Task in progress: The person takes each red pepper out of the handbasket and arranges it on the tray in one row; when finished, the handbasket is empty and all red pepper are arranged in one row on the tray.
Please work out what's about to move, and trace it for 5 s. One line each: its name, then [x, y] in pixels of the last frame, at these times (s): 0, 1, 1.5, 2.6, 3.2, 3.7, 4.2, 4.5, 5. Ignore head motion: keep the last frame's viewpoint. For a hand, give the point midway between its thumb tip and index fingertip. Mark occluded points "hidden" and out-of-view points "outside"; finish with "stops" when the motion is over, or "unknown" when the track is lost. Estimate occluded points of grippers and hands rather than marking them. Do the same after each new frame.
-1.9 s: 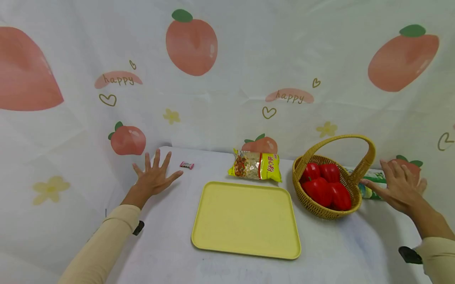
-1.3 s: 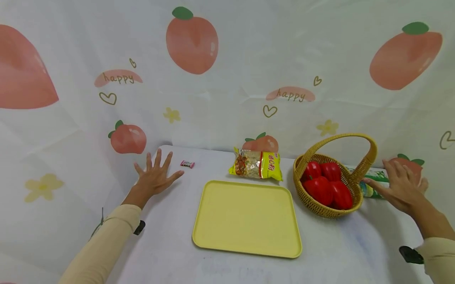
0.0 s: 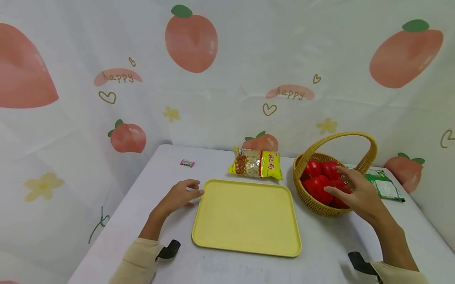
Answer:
red bell pepper: [318, 189] [318, 189] [316, 186] [302, 180] [262, 186] [236, 187] [220, 189] [215, 189] [214, 190]
right hand: [331, 179] [313, 181] [316, 181] [306, 178] [264, 185] [237, 187] [221, 188] [216, 188] [215, 189]

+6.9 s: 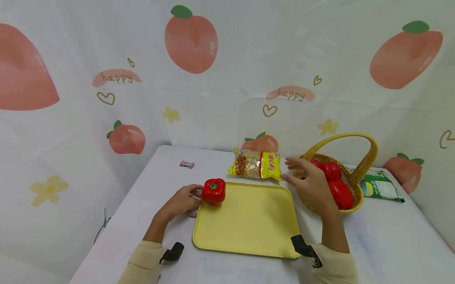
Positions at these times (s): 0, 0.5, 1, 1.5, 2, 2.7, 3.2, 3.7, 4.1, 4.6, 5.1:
red bell pepper: [340, 195] [340, 195] [340, 195] [334, 194] [334, 194] [337, 186] [331, 179] [315, 174] [292, 176] [267, 182] [251, 187]
right hand: [281, 169] [318, 169] [331, 177] [330, 181] [330, 184] [339, 175] [339, 171] [322, 168] [296, 171] [270, 178] [253, 185]

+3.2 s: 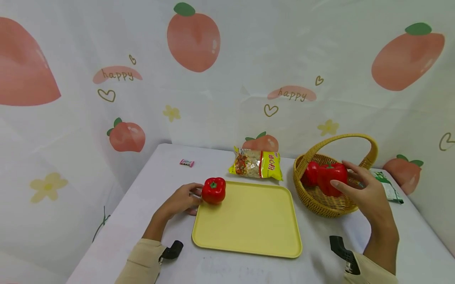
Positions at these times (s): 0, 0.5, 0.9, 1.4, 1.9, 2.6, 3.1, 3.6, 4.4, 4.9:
red bell pepper: [332, 180] [316, 174] [293, 176] [268, 181] [251, 186] [240, 191] stops
right hand: [339, 172] [322, 169] [297, 171] [270, 178] [253, 184] [241, 190] [239, 191] [239, 190] [239, 189] [256, 181]

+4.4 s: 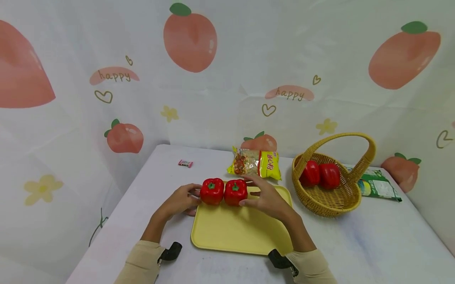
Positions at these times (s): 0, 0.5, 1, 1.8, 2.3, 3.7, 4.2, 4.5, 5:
red bell pepper: [329, 175] [329, 175] [329, 175] [329, 175] [330, 175] [331, 178] [335, 178] [337, 181] [328, 184]
right hand: [238, 190] [254, 181] [301, 180] [328, 161] [326, 163] [325, 172] [332, 172] [335, 175] [330, 180]

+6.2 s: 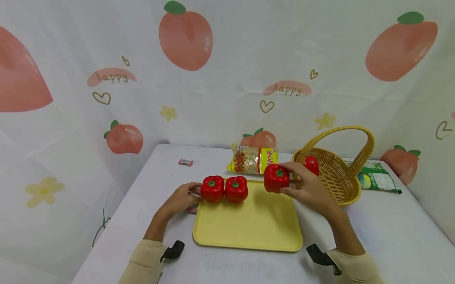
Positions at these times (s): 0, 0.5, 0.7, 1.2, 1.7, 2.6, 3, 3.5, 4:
red bell pepper: [277, 178] [269, 181] [268, 182] [264, 185] [261, 187] stops
right hand: [279, 179] [270, 182] [270, 182] [266, 185] [263, 188] [262, 189] [261, 190] [260, 190] [264, 188]

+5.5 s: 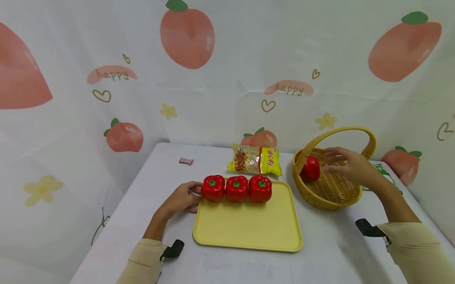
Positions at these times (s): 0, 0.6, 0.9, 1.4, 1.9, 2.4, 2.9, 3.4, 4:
red bell pepper: [310, 168] [310, 168] [311, 169] [312, 170] [312, 170] [316, 171] [323, 173] [325, 172] [299, 180]
right hand: [322, 161] [313, 159] [309, 160] [307, 161] [308, 163] [318, 166] [327, 167] [331, 169] [303, 180]

